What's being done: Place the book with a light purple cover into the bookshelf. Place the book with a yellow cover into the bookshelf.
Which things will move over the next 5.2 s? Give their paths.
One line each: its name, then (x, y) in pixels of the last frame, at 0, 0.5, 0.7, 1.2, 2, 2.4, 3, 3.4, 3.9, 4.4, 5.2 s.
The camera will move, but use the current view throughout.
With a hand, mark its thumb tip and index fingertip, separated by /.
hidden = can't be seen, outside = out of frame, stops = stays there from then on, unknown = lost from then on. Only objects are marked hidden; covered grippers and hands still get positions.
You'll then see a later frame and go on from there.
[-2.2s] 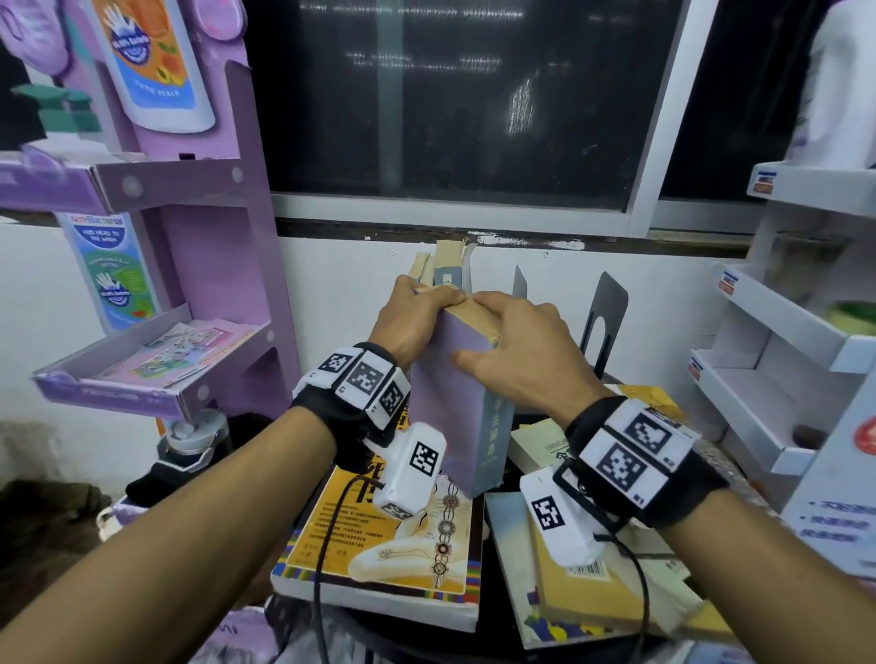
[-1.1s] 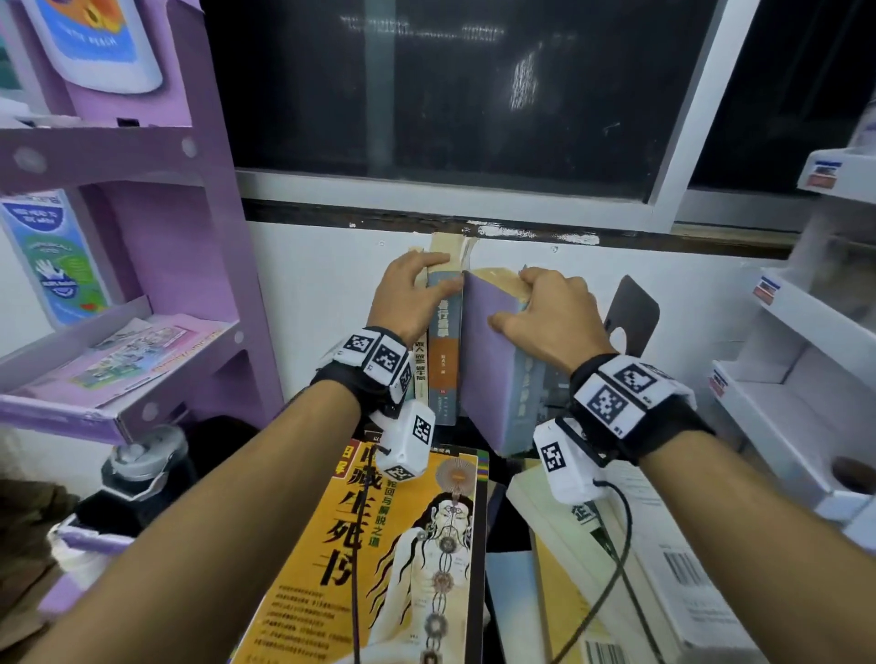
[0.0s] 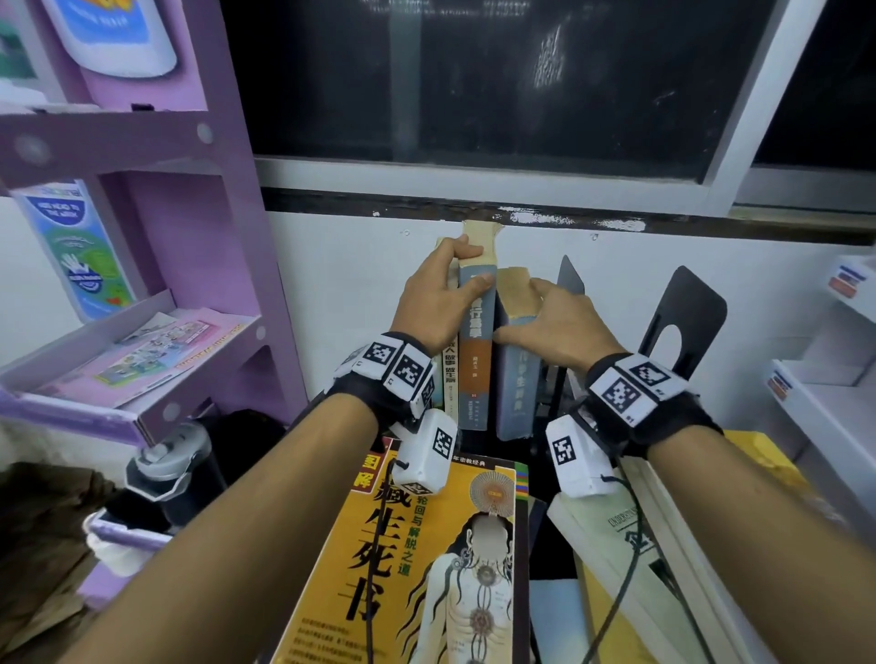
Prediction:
yellow and white book with painting cover: (746, 507) (746, 507) (746, 507) (746, 507) (746, 507) (746, 507) outside (862, 625) outside outside outside
left hand: (489, 271)/(481, 256) (491, 270)/(483, 255) (490, 271)/(482, 255) (485, 273)/(480, 255) (483, 272)/(480, 248) (549, 316)/(558, 289) (675, 441)/(620, 410) (710, 486)/(617, 435) (703, 434)/(651, 384) (671, 372)/(642, 285) (732, 378)/(698, 318)
right hand: (495, 331)/(522, 294) (484, 350)/(518, 288) (481, 348)/(515, 286) (478, 351)/(516, 282) (499, 357)/(533, 272) (635, 361)/(639, 326) (775, 488)/(784, 435) (814, 543)/(805, 497) (821, 513)/(814, 430) (793, 400)/(828, 326) outside/(842, 345)

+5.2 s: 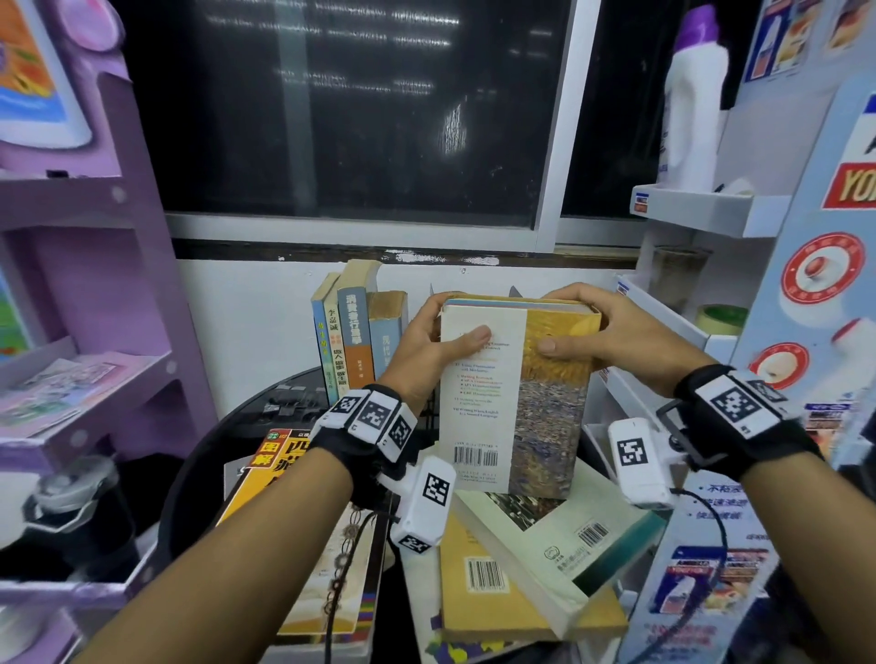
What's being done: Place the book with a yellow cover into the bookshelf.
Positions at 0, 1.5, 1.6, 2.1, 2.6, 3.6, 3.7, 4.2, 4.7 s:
yellow and white book with painting cover: (515, 397) (445, 334) (443, 331) (450, 322) (428, 319) (417, 347) stops
left hand: (486, 335)/(472, 304) (396, 295)/(364, 272) (394, 300)/(363, 270) (386, 306)/(358, 269) (390, 309)/(367, 269) (385, 320)/(365, 275) (380, 324)/(359, 277) stops
right hand: (541, 345)/(537, 311) (446, 289)/(452, 249) (443, 286)/(452, 247) (451, 277)/(466, 239) (430, 268)/(443, 252) (409, 302)/(432, 289) (403, 303)/(429, 288) (405, 351)/(423, 278) (409, 346)/(425, 280)

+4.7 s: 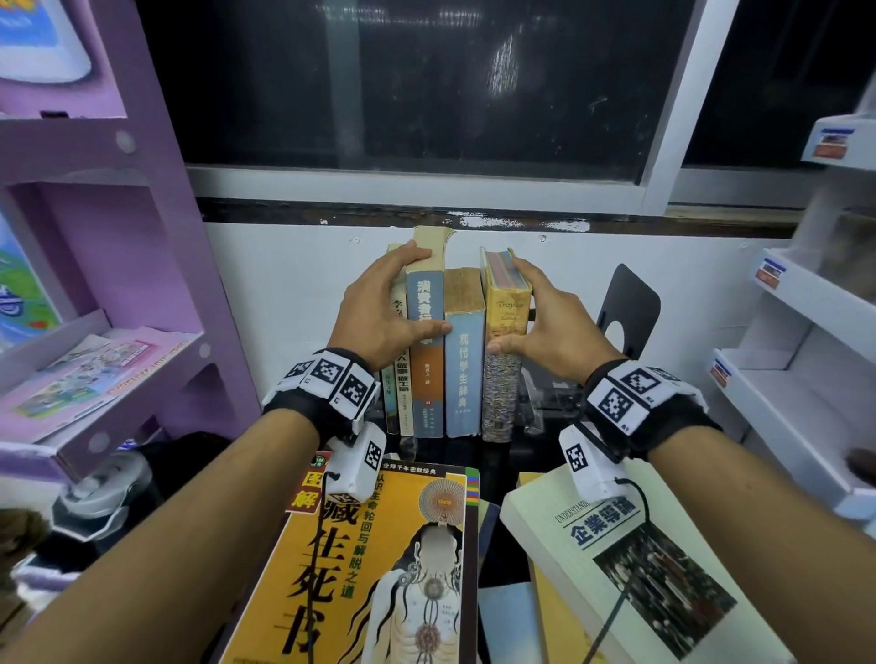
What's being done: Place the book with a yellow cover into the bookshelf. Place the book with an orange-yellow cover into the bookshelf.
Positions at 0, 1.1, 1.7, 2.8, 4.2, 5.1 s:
yellow and white book with painting cover: (504, 348) (505, 347) (516, 422) (530, 428) stops
orange-yellow book with seated figure: (367, 568) (367, 568) (367, 568) (378, 559) (396, 373) (418, 437)
left hand: (451, 328)/(428, 256) (452, 327)/(426, 253) (424, 348)/(405, 264) (330, 538)/(317, 491) (320, 371)/(325, 322) (352, 334)/(384, 314)
right hand: (490, 348)/(512, 258) (474, 349)/(513, 259) (498, 363)/(515, 284) (395, 539)/(455, 523) (430, 367)/(462, 245) (400, 386)/(399, 317)

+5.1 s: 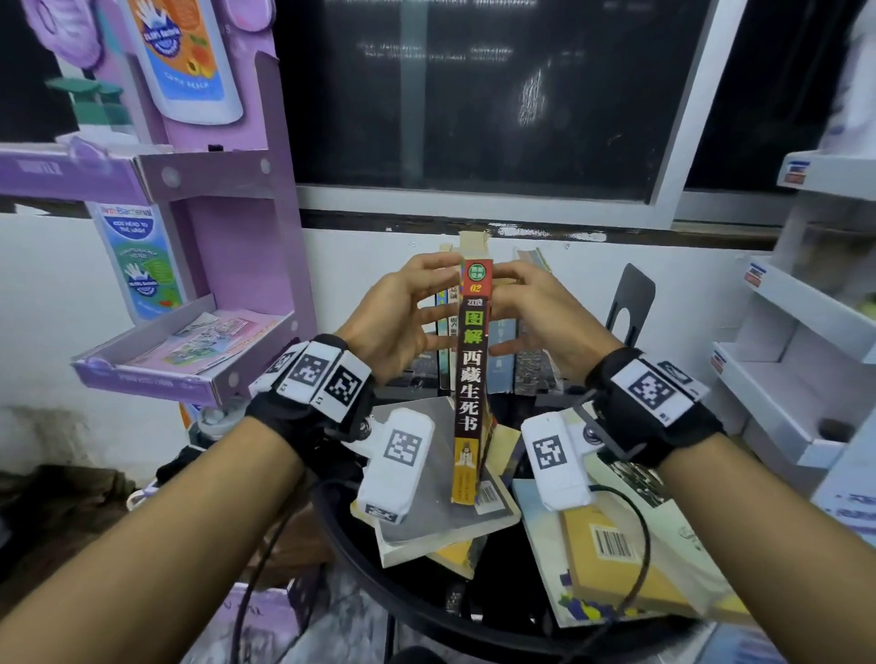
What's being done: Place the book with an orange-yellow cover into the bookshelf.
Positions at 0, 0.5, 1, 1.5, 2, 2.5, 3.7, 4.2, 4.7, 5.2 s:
orange-yellow book with seated figure: (471, 376) (507, 381) (505, 381) (541, 347) (625, 322) (634, 291) (560, 287) (559, 285) (561, 275) (569, 275)
left hand: (455, 274)/(469, 268) (489, 286)/(481, 268) (483, 282)/(482, 270) (506, 239)/(498, 230) (539, 229)/(536, 218) (554, 253)/(548, 241) (555, 310)/(542, 257) stops
right hand: (480, 306)/(475, 273) (510, 311)/(516, 279) (503, 311)/(514, 285) (553, 251)/(562, 224) (621, 238)/(628, 210) (627, 235)/(631, 216) (553, 255)/(563, 251) (553, 242)/(554, 251) (559, 239)/(554, 259) (557, 240)/(560, 245)

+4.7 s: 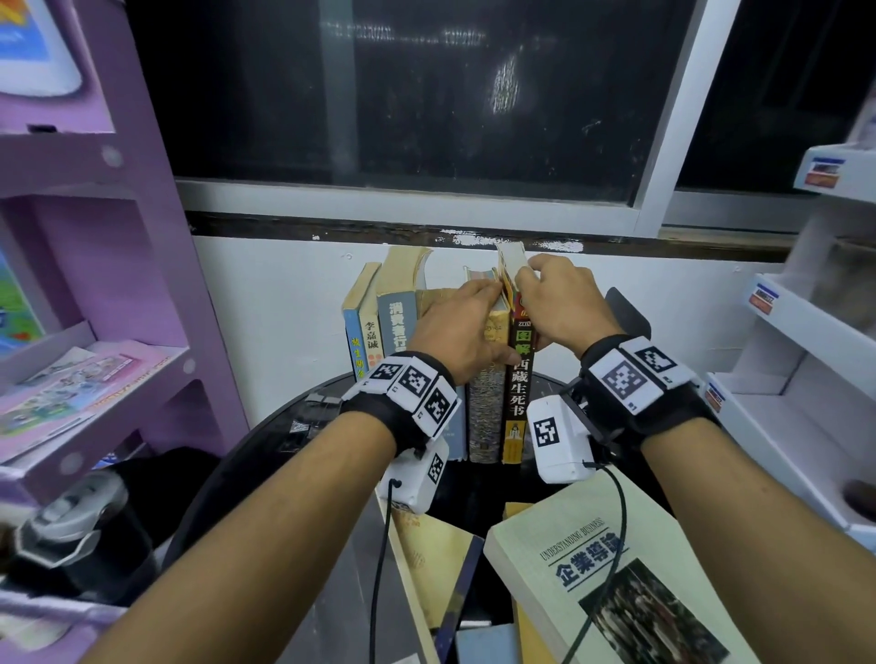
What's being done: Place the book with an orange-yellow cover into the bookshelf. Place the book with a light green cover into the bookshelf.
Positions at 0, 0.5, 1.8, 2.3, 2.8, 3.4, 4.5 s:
light green book with city photo: (630, 596) (630, 596) (622, 592) (618, 594) (618, 595) (613, 536) (577, 471)
left hand: (519, 356)/(498, 282) (522, 356)/(501, 284) (574, 542)/(521, 488) (579, 563)/(527, 527) (574, 557)/(525, 515) (570, 486)/(549, 424) (554, 360)/(529, 340)
right hand: (522, 266)/(517, 289) (519, 268)/(524, 271) (650, 532)/(663, 490) (674, 576)/(672, 546) (670, 581)/(668, 533) (678, 529)/(686, 474) (709, 413)/(734, 385)

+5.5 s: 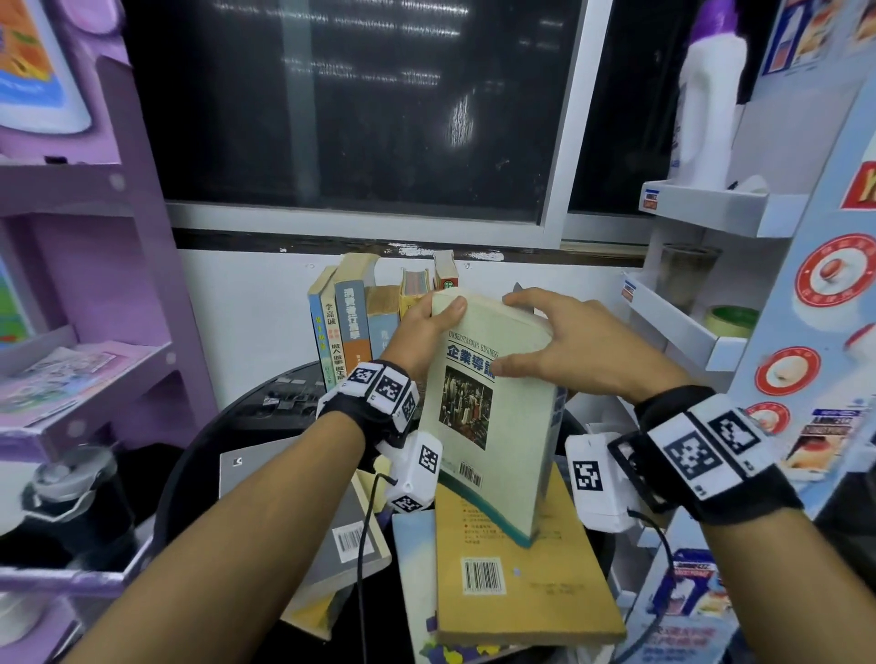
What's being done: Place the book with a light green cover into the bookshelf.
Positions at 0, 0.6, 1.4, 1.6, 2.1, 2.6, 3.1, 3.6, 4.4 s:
light green book with city photo: (493, 413) (512, 402) (485, 333) (477, 331) (468, 337) stops
left hand: (460, 302)/(465, 300) (441, 273)/(438, 255) (461, 276)/(455, 260) (458, 278)/(454, 260) (456, 283)/(455, 260) (457, 284)/(454, 262) (453, 281)/(453, 262) (452, 281)/(452, 261) (447, 286)/(448, 266)
right hand: (491, 359)/(504, 295) (524, 324)/(535, 278) (484, 283)/(494, 261) (474, 287)/(485, 266) (466, 290)/(472, 270) (459, 342)/(461, 271) (455, 331)/(457, 272) (451, 331)/(452, 269) (453, 333)/(467, 271)

